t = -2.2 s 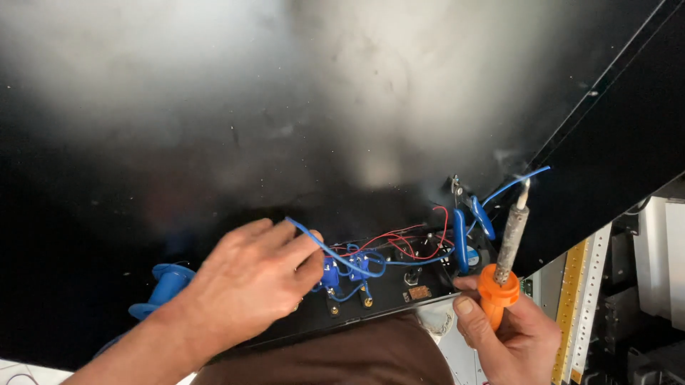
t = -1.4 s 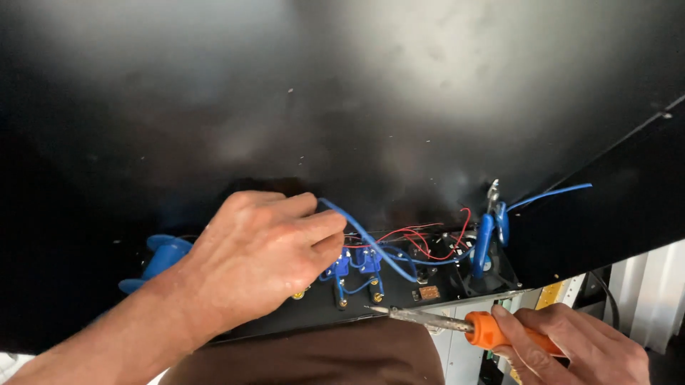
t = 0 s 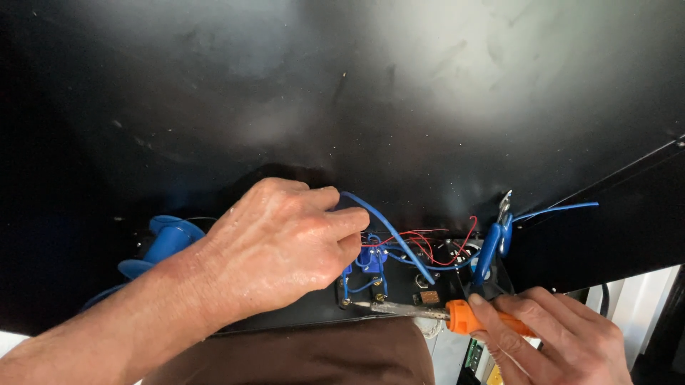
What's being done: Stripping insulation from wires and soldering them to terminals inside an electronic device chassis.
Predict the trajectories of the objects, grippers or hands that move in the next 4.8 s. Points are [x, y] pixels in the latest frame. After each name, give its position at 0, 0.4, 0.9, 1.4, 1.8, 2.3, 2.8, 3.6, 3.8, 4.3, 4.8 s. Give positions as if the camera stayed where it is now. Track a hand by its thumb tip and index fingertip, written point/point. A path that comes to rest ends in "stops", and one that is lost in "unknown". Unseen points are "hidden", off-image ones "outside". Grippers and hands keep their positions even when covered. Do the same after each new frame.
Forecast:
left hand: [324, 219]/[310, 259] [325, 221]/[310, 259] [321, 230]/[310, 254] [330, 230]/[310, 260] [317, 240]/[308, 264] [307, 249]/[309, 268] [312, 257]/[311, 274] [315, 256]/[305, 277] [314, 256]/[305, 277] [306, 258]/[303, 278] [306, 260]/[303, 278]
right hand: [474, 321]/[468, 297] [474, 318]/[465, 295] [489, 306]/[469, 294] [484, 311]/[469, 293] [497, 306]/[472, 291] [485, 311]/[472, 296] [482, 313]/[473, 294] [481, 314]/[473, 296] [477, 315]/[471, 292] [490, 309]/[469, 291] [491, 305]/[472, 291]

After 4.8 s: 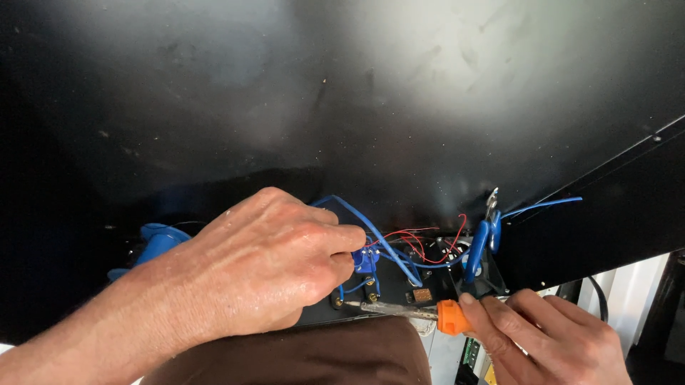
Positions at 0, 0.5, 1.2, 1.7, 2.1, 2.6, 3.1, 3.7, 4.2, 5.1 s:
long blue insulated wire: [364, 219] [363, 218] [363, 218] [362, 220] [362, 220] [363, 222] [355, 231] stops
left hand: [298, 262]/[294, 280] [298, 263]/[295, 280] [303, 258]/[292, 278] [320, 260]/[294, 282] [318, 261]/[296, 282] [324, 256]/[294, 281] [342, 254]/[308, 278] [323, 248]/[315, 274] [316, 251]/[319, 274] [332, 248]/[319, 274]
right hand: [480, 301]/[460, 288] [472, 304]/[460, 289] [476, 307]/[461, 292] [471, 305]/[460, 290] [478, 304]/[467, 292] [503, 304]/[475, 292] [498, 301]/[481, 288] [510, 309]/[475, 284] [503, 309]/[482, 289] [507, 331]/[469, 295]

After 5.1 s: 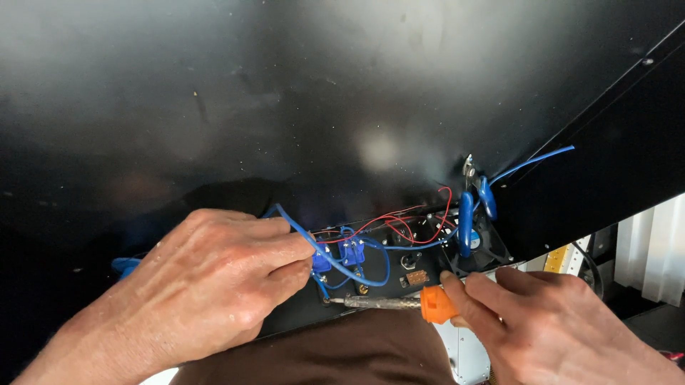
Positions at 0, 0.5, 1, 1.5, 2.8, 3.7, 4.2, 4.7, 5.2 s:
orange-handled soldering iron: [432, 305] [429, 310] [428, 307] [428, 305] [429, 295] [425, 295] [427, 293] stops
left hand: [279, 255]/[264, 287] [282, 258]/[264, 288] [276, 265]/[260, 289] [280, 265]/[261, 291] [275, 255]/[250, 290] stops
right hand: [492, 312]/[446, 278] [476, 293]/[445, 274] [473, 294]/[443, 274] [467, 294]/[445, 271] [480, 279]/[447, 262] [477, 284]/[440, 264] [475, 283]/[442, 260] [474, 286]/[443, 262] [479, 288]/[445, 261]

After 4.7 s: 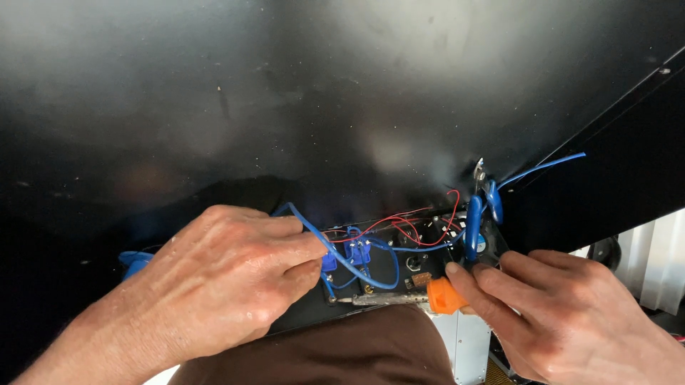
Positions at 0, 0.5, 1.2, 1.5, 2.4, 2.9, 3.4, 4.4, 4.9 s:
orange-handled soldering iron: [440, 295] [442, 293] [465, 297] [536, 300] [579, 284] [590, 276] [564, 325] [511, 320] [454, 294]
left hand: [293, 255]/[270, 288] [294, 254]/[268, 287] [294, 256]/[274, 287] [295, 260]/[276, 286] [314, 248]/[287, 273] [304, 256]/[294, 272] [299, 250]/[297, 266] [291, 253]/[287, 277] [288, 255]/[284, 277]
right hand: [487, 290]/[457, 265] [491, 291]/[458, 264] [505, 294]/[481, 261] [579, 335]/[549, 282] [599, 325]/[590, 268] [601, 293]/[604, 252] [588, 346]/[582, 289] [530, 338]/[526, 288] [473, 307]/[476, 271]

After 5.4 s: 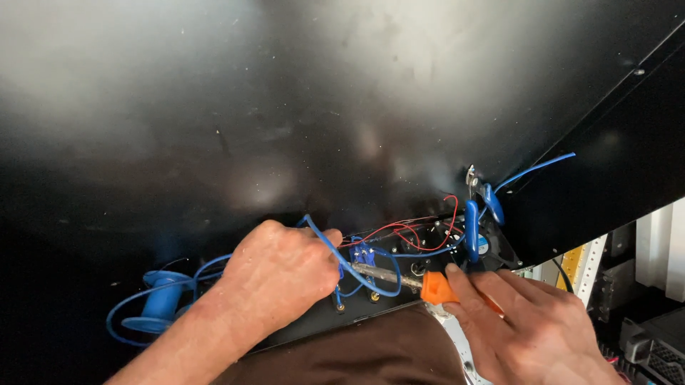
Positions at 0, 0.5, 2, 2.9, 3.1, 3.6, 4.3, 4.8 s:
right hand: [450, 298]/[451, 267] [442, 297]/[443, 264] [462, 302]/[440, 266] [467, 307]/[442, 270] [466, 305]/[442, 270] [477, 320]/[443, 274] [477, 319]/[445, 271] [471, 318]/[444, 273]

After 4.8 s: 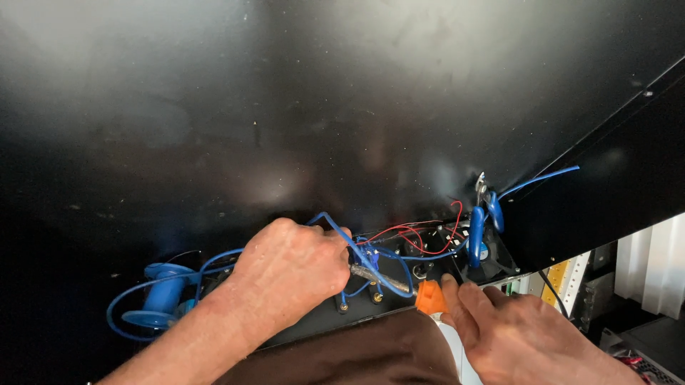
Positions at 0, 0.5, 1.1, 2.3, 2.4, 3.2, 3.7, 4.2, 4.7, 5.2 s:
blue-handled wire cutters: [484, 213] [484, 213] [484, 213] [484, 213] [484, 213] [484, 213] [484, 213] [467, 183] [498, 150] hidden
long blue insulated wire: [347, 238] [347, 238] [347, 238] [324, 249] [337, 239] [346, 239] [352, 235] [342, 252] stops
left hand: [313, 259]/[313, 277] [315, 260]/[315, 276] [311, 258]/[313, 276] [298, 257]/[309, 261] [293, 259]/[306, 266] [304, 261]/[317, 252] [315, 267]/[319, 268] [514, 265]/[530, 268] [556, 249]/[564, 245] outside/[475, 368]
right hand: [474, 322]/[449, 277] [474, 322]/[449, 278] [466, 323]/[449, 277] [476, 319]/[448, 279] [471, 319]/[447, 278] [467, 333]/[445, 280] [472, 333]/[444, 282] [452, 327]/[445, 322] [466, 334]/[457, 315] [466, 330]/[446, 303]

